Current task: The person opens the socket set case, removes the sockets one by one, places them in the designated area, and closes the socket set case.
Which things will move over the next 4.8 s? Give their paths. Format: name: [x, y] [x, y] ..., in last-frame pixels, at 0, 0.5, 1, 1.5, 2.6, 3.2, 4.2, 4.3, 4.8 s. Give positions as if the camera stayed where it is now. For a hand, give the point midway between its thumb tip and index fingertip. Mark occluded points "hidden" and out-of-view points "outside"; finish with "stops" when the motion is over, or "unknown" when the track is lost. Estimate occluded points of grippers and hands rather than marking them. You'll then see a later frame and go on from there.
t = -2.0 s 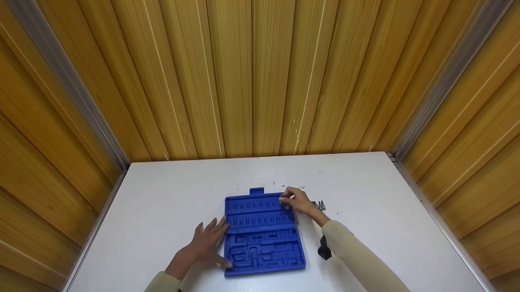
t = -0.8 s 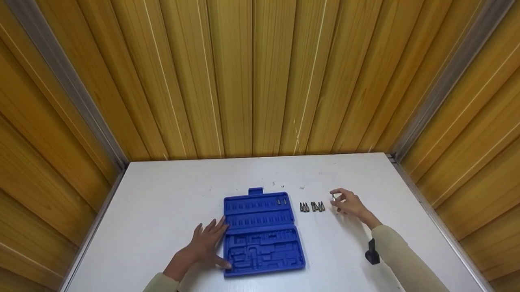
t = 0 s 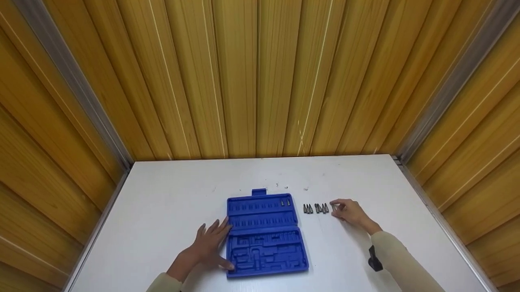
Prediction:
small metal socket bit: [282, 203] [282, 203] [282, 203] [282, 203] [284, 199] [284, 198] [296, 198] [300, 196] [314, 196]
right hand: [336, 211] [336, 206] [313, 200] [290, 201] [286, 204] [286, 203] [299, 201] [301, 200] [314, 198]

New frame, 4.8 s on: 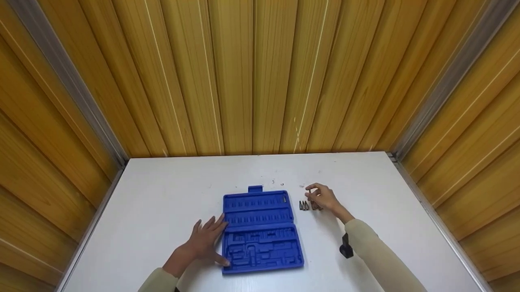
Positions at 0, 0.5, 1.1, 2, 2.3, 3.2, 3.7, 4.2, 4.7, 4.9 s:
small metal socket bit: [310, 192] [319, 194] [333, 198] [335, 205] stops
right hand: [310, 195] [320, 198] [335, 202] [338, 208] [340, 207] [302, 198] [290, 199] stops

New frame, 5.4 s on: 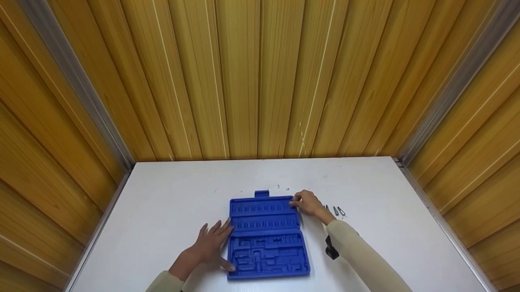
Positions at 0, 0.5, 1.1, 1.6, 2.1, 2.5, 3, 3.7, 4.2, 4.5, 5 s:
small metal socket bit: [294, 201] [295, 198] [302, 196] [321, 193] [332, 195] [344, 200] [348, 207] [349, 210] stops
right hand: [296, 207] [297, 203] [306, 197] [324, 193] [335, 199] [346, 204] [351, 210] [354, 213] [360, 211] [349, 210] [318, 211]

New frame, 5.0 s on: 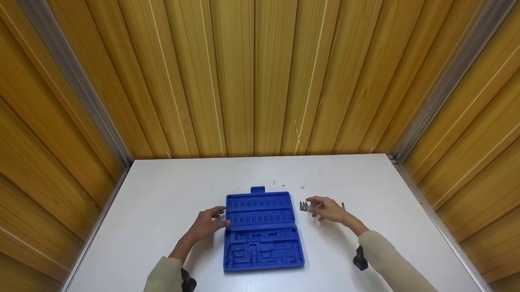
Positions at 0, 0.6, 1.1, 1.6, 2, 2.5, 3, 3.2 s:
blue plastic socket set case: [262, 230] [262, 229] [260, 221] [260, 209] [260, 215] [261, 219] [260, 215] [260, 213]
left hand: [232, 218] [232, 211] [232, 199] [232, 190] [229, 196] [238, 224] [240, 220] [241, 217]
right hand: [312, 207] [296, 211] [294, 198] [296, 186] [298, 193] [296, 222] [288, 218] [276, 215]

